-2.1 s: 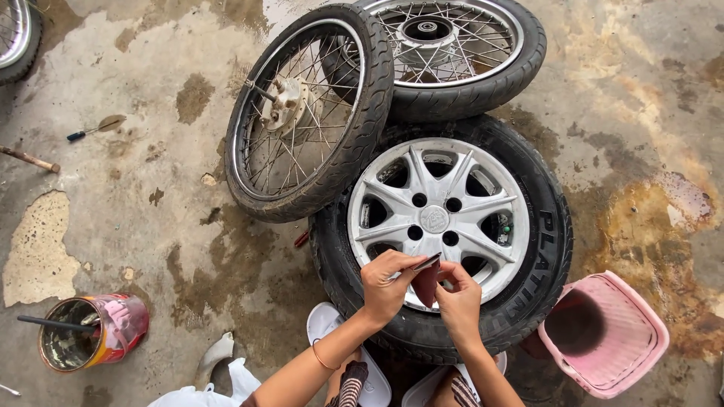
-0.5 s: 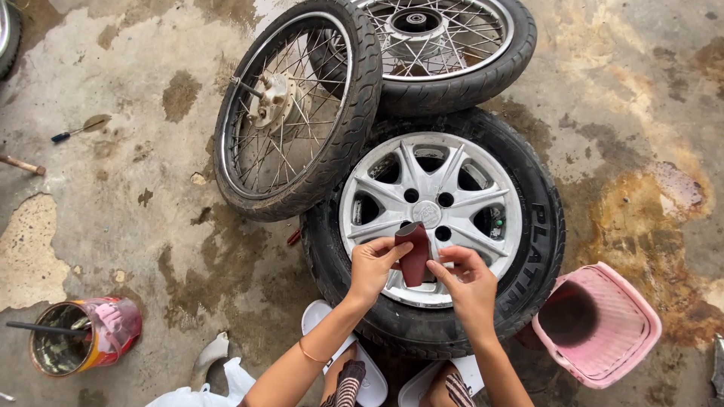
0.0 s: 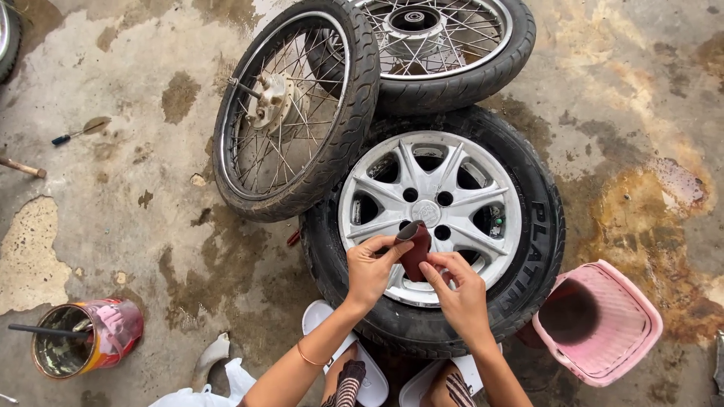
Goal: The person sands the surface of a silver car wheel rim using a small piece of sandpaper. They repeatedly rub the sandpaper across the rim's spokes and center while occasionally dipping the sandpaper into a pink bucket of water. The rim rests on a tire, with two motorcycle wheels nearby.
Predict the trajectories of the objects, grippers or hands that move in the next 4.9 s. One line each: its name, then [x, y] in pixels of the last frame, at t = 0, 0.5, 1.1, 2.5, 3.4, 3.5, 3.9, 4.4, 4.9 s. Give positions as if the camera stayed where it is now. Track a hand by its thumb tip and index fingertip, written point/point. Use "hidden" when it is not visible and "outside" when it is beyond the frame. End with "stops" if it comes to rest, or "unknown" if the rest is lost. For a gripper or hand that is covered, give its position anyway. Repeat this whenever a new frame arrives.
small dark red piece of sandpaper: [414, 250] [414, 247] [405, 254] [409, 258] [412, 267] [411, 265] [401, 241] [412, 243] [405, 236]
left hand: [411, 245]/[409, 239] [410, 246]/[409, 240] [411, 249]/[406, 239] [409, 262]/[411, 260] [417, 266]/[418, 253] [415, 261]/[413, 252] [396, 235]/[389, 235] [412, 259]/[408, 227] [405, 253]/[398, 226]
right hand: [423, 266]/[421, 258] [424, 259]/[430, 262] [417, 277]/[425, 284] [419, 260]/[416, 255] [429, 252]/[432, 244] [426, 248]/[431, 238] [425, 250]/[423, 249] [426, 259]/[425, 255] [425, 252]/[424, 246]

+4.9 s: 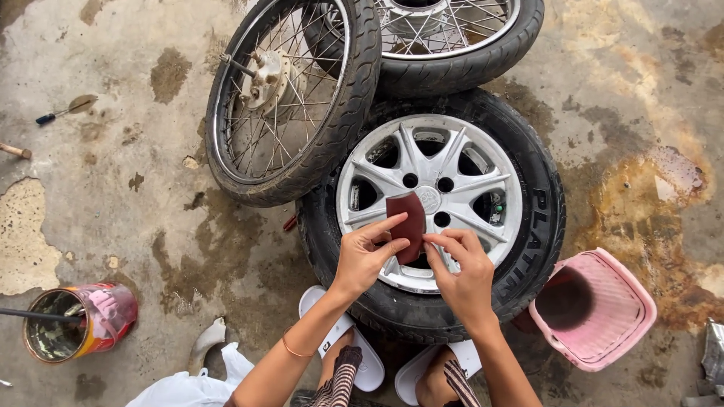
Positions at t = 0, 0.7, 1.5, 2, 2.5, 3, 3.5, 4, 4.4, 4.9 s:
small dark red piece of sandpaper: [406, 225] [411, 230] [422, 221] [432, 260] [428, 259] [452, 210] [437, 203] [445, 207] [450, 235] [457, 276]
left hand: [405, 242]/[399, 215] [409, 240]/[414, 222] [406, 244]/[427, 226] [423, 273]/[434, 245] [419, 273]/[428, 244] [394, 241]/[384, 215] [391, 242]/[385, 218] [384, 242]/[379, 221] [377, 240]/[375, 222] [387, 243]/[380, 222]
right hand: [426, 242]/[426, 236] [420, 249]/[428, 247] [424, 238]/[422, 235] [435, 233]/[425, 236] [437, 236]/[428, 232] [424, 209]/[413, 194] [412, 204]/[398, 193] [418, 205]/[406, 194] [439, 182]/[426, 174] [430, 272]/[414, 259]

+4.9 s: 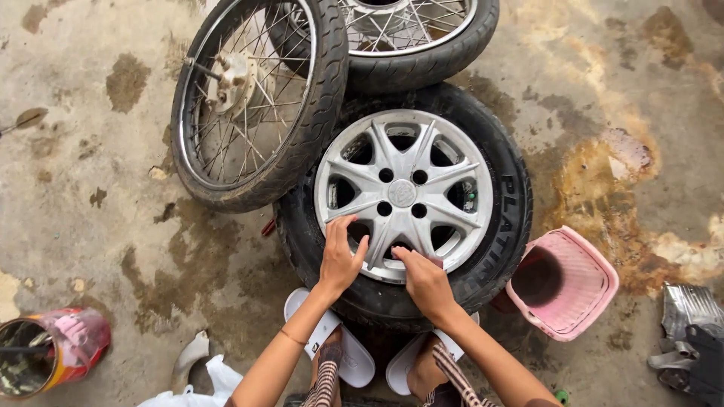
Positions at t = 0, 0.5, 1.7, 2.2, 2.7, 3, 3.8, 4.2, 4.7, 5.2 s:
small dark red piece of sandpaper: [434, 262] [557, 265] [396, 175] [434, 146] [453, 154] [448, 159] stops
right hand: [408, 261]/[393, 249] [552, 265]/[562, 261] [403, 180]/[397, 173] [437, 142]/[434, 133] [451, 136]/[448, 137] [446, 143]/[447, 141] [443, 144]/[445, 143] [442, 145]/[444, 144] [442, 145]/[445, 142] [443, 144]/[449, 141]

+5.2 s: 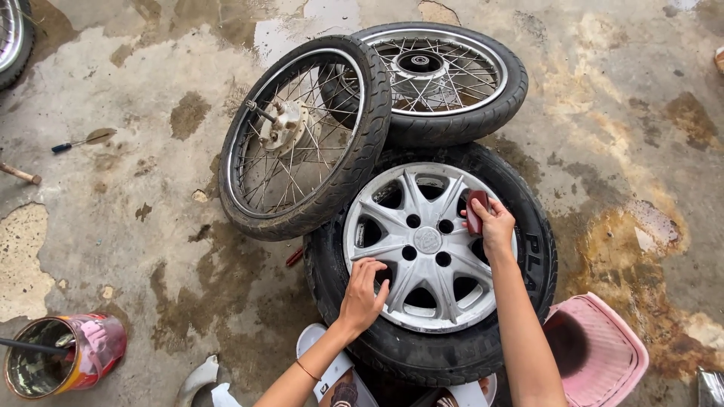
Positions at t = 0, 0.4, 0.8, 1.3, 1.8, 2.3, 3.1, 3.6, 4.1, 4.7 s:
small dark red piece of sandpaper: [476, 211] [482, 209] [463, 201] [468, 211] [460, 206] [451, 202] [523, 285] [553, 344] [609, 336] [507, 243]
left hand: [386, 280]/[385, 269] [388, 281]/[385, 277] [387, 281]/[383, 280] [387, 281]/[384, 278] [387, 280]/[384, 274] [388, 281]/[386, 274] [386, 280]/[385, 272] [386, 280]/[386, 269] [384, 278]/[385, 269] [381, 271]/[375, 256]
right hand: [473, 199]/[478, 197] [486, 187]/[482, 193] [460, 186]/[467, 186] [457, 216]/[462, 214] [442, 211]/[446, 204] [439, 211]/[446, 204] [517, 268]/[527, 251] [545, 330]/[555, 328] [608, 335]/[617, 341] [513, 251]/[507, 241]

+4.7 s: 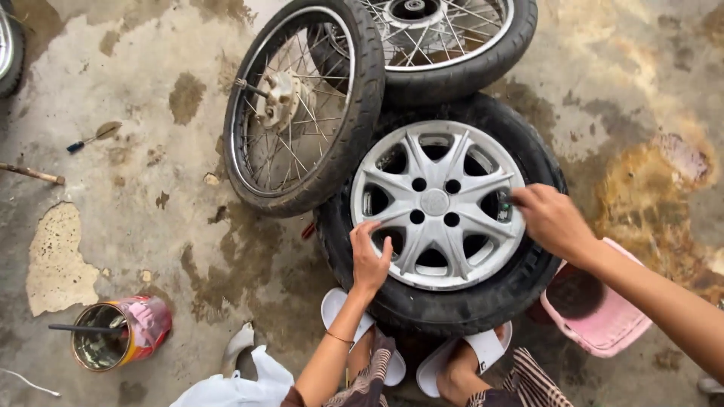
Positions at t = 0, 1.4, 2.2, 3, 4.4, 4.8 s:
small dark red piece of sandpaper: [512, 199] [411, 141] [405, 172] [384, 179] hidden [418, 200]
left hand: [387, 238]/[380, 224] [413, 244]/[381, 214] [409, 241]/[377, 214] [392, 241]/[367, 220] [383, 252]/[360, 228] [370, 252]/[349, 230]
right hand: [519, 206]/[513, 197] [409, 145]/[410, 137] [403, 170]/[399, 167] [393, 180]/[391, 182] [362, 213]/[358, 216] [418, 202]/[410, 205]

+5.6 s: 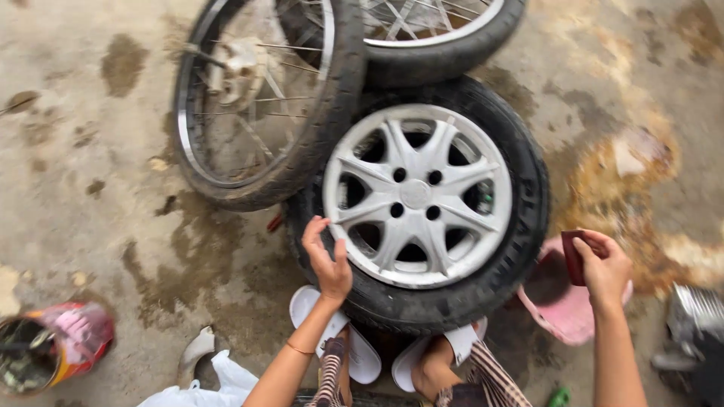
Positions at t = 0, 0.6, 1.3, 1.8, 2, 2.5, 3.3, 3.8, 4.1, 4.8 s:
small dark red piece of sandpaper: [574, 257] [542, 258] [629, 236] [475, 205] [498, 219] [493, 218] [442, 198] [442, 197] [441, 201] [415, 199]
left hand: [336, 241]/[324, 224] [344, 236]/[330, 224] [351, 238]/[328, 228] stops
right hand: [577, 239]/[583, 232] [530, 259]/[544, 256] [634, 229]/[643, 225] [473, 206]/[471, 203] [499, 223]/[497, 217] [493, 220]/[491, 215] [436, 200]/[438, 193] [435, 201]/[435, 195] [431, 206]/[432, 195] [412, 202]/[411, 197]

